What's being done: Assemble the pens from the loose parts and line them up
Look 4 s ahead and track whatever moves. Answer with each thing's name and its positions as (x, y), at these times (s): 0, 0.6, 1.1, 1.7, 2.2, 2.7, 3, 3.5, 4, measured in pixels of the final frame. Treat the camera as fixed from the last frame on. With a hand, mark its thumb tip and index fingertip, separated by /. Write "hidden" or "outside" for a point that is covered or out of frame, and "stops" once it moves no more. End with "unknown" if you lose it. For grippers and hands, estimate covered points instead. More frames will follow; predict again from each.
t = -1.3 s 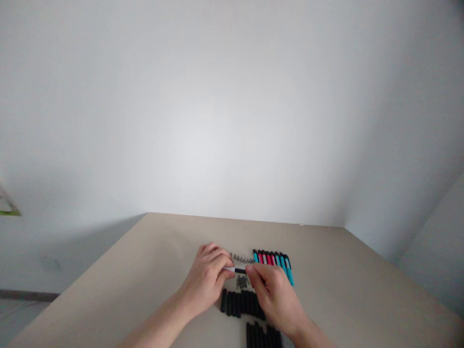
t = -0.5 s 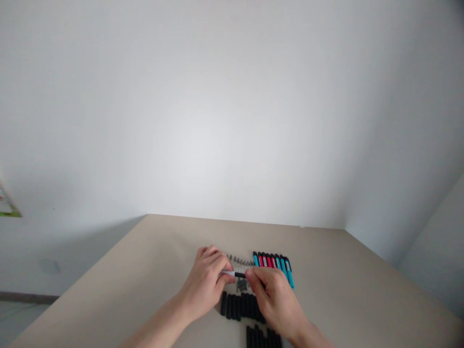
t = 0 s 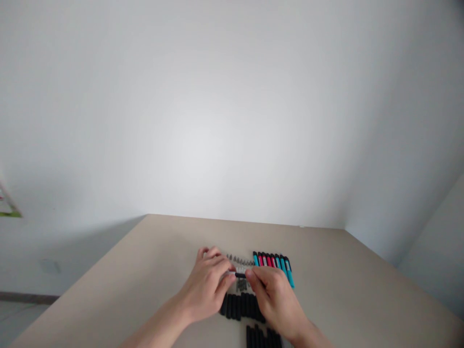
white pen barrel with black ends: (233, 275) (233, 274) (232, 274) (227, 261) (225, 261) (232, 265) (233, 270) (235, 271) (239, 276)
black rubber grip: hidden hidden hidden (262, 308) (261, 296) (256, 270) (256, 272) (255, 271) (253, 274)
left hand: (232, 276)/(232, 283) (232, 272)/(231, 281) (232, 271)/(232, 280) (229, 264)/(230, 268) (229, 263)/(229, 264) (232, 268)/(231, 276) (235, 272)/(229, 283) (233, 274)/(227, 287) (236, 276)/(234, 288)
right hand: (247, 271)/(262, 294) (247, 270)/(262, 295) (246, 269)/(259, 297) (269, 323)/(262, 300) (271, 307)/(263, 295) (263, 278)/(252, 270) (261, 279)/(252, 272) (260, 275)/(251, 274) (256, 279)/(247, 277)

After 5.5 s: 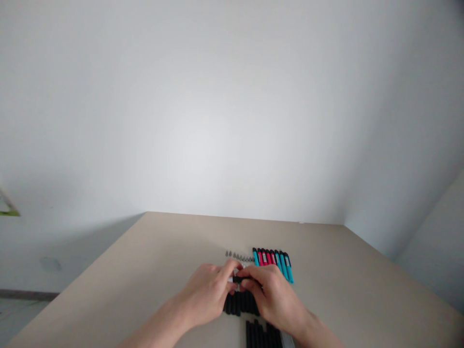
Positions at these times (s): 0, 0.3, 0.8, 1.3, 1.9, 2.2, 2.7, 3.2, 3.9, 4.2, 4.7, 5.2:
white pen barrel with black ends: (231, 279) (232, 277) (229, 263) (229, 265) (227, 266) (227, 266) (224, 262) (228, 263) (225, 262) stops
black rubber grip: (239, 279) (237, 277) (234, 262) (233, 264) (232, 265) (231, 265) (231, 261) stops
left hand: (232, 283)/(241, 275) (235, 283)/(242, 272) (229, 263)/(230, 272) (228, 265)/(227, 278) (226, 264)/(224, 280) (226, 264)/(222, 280) (226, 262)/(225, 275) (230, 265)/(228, 276) (227, 263)/(225, 277) (223, 261)/(224, 274) stops
right hand: (248, 280)/(236, 283) (247, 277)/(239, 287) (262, 259)/(253, 261) (266, 260)/(255, 263) (267, 262)/(256, 265) (266, 264)/(255, 268) (278, 243)/(270, 243) (262, 256)/(256, 262) (261, 261)/(253, 261) (260, 262)/(250, 262) (260, 263)/(251, 264) (256, 263)/(248, 272)

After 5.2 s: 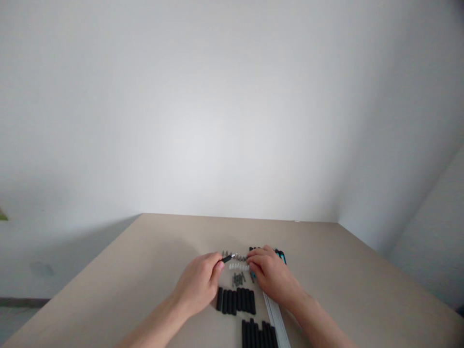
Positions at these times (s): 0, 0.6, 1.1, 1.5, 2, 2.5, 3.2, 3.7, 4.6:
right hand: (254, 262)/(246, 271) (256, 261)/(247, 261) (260, 264)/(247, 268) (261, 263)/(245, 266) (263, 267)/(245, 267) (261, 262)/(247, 262) (254, 266)/(250, 266) (257, 261)/(254, 266) (241, 262)/(238, 265)

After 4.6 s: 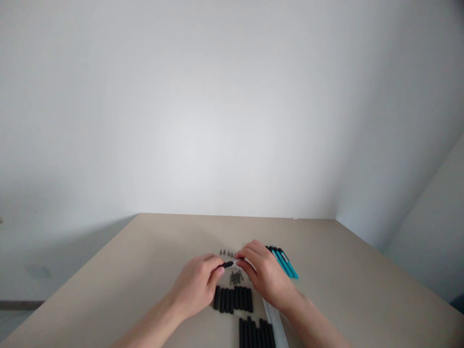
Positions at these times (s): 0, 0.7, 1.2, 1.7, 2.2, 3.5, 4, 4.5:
white pen barrel with black ends: (220, 266) (219, 267) (217, 266) (224, 267) (218, 266) (227, 253) (225, 249) (226, 255)
black rubber grip: (228, 264) (228, 266) (229, 266) (232, 266) (230, 266) (241, 255) (244, 252) (242, 256)
left hand: (220, 266)/(223, 277) (221, 269)/(227, 275) (221, 267)/(225, 265) (222, 264)/(226, 270) (222, 266)/(225, 268) (211, 242)/(206, 266) (208, 243)/(207, 265) (214, 247)/(205, 267)
right hand: (238, 260)/(236, 263) (240, 263)/(236, 271) (241, 262)/(244, 280) (243, 262)/(244, 279) (242, 263)/(244, 281) (254, 253)/(261, 272) (254, 250)/(266, 271) (254, 254)/(261, 273)

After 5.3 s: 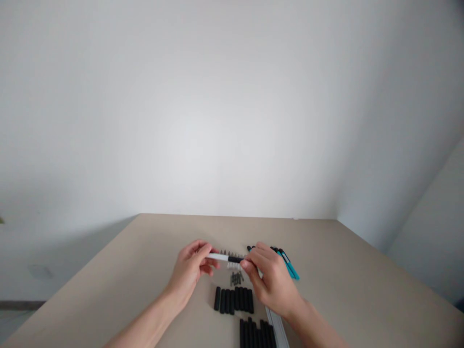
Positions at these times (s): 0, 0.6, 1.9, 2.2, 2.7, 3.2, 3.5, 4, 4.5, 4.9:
white pen barrel with black ends: (219, 257) (202, 258) (184, 252) (179, 236) (169, 238) (168, 238) (165, 243) (159, 254) stops
black rubber grip: (235, 260) (210, 279) (177, 269) hidden hidden hidden hidden (152, 265) stops
silver cone pen tip: hidden (217, 294) (173, 282) hidden hidden hidden hidden (146, 277) stops
teal pen barrel: (291, 267) (291, 267) hidden hidden hidden hidden hidden hidden (289, 259) (245, 251)
left hand: (214, 243)/(211, 253) (206, 237)/(198, 234) (195, 239)/(193, 231) (179, 242)/(184, 233) (164, 244)/(171, 243) (164, 244)/(168, 244) (164, 242)/(168, 244) (205, 245)/(215, 243) (213, 251)/(220, 254) (228, 270)/(233, 250)
right hand: (244, 260)/(252, 277) (234, 275)/(242, 293) (255, 250)/(261, 271) (260, 244)/(267, 265) (265, 240)/(271, 261) (289, 247)/(285, 246) (294, 254)/(290, 255) (290, 253)/(290, 257) (291, 253)/(287, 257) (251, 250)/(245, 253)

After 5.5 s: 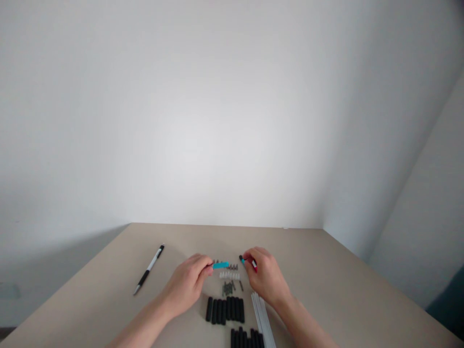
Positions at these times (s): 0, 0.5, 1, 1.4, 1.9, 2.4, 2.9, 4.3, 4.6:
white ink refill: hidden (266, 320) (266, 320) (269, 324) (275, 326) (257, 276) (239, 268) (243, 277) (243, 275)
left hand: (210, 265)/(211, 277) (209, 266)/(210, 271) (209, 270)/(212, 273) (209, 271)/(212, 273) (210, 269)/(213, 272) (210, 266)/(215, 269) (208, 265)/(213, 269) (213, 269)/(218, 272) (214, 270)/(220, 274)
right hand: (250, 262)/(244, 263) (252, 274)/(243, 277) (270, 297)/(272, 302) (273, 315)/(275, 312) (274, 303)/(272, 306) (264, 278)/(263, 282) (248, 271)/(241, 272) (235, 268)/(232, 272) (235, 268)/(233, 273)

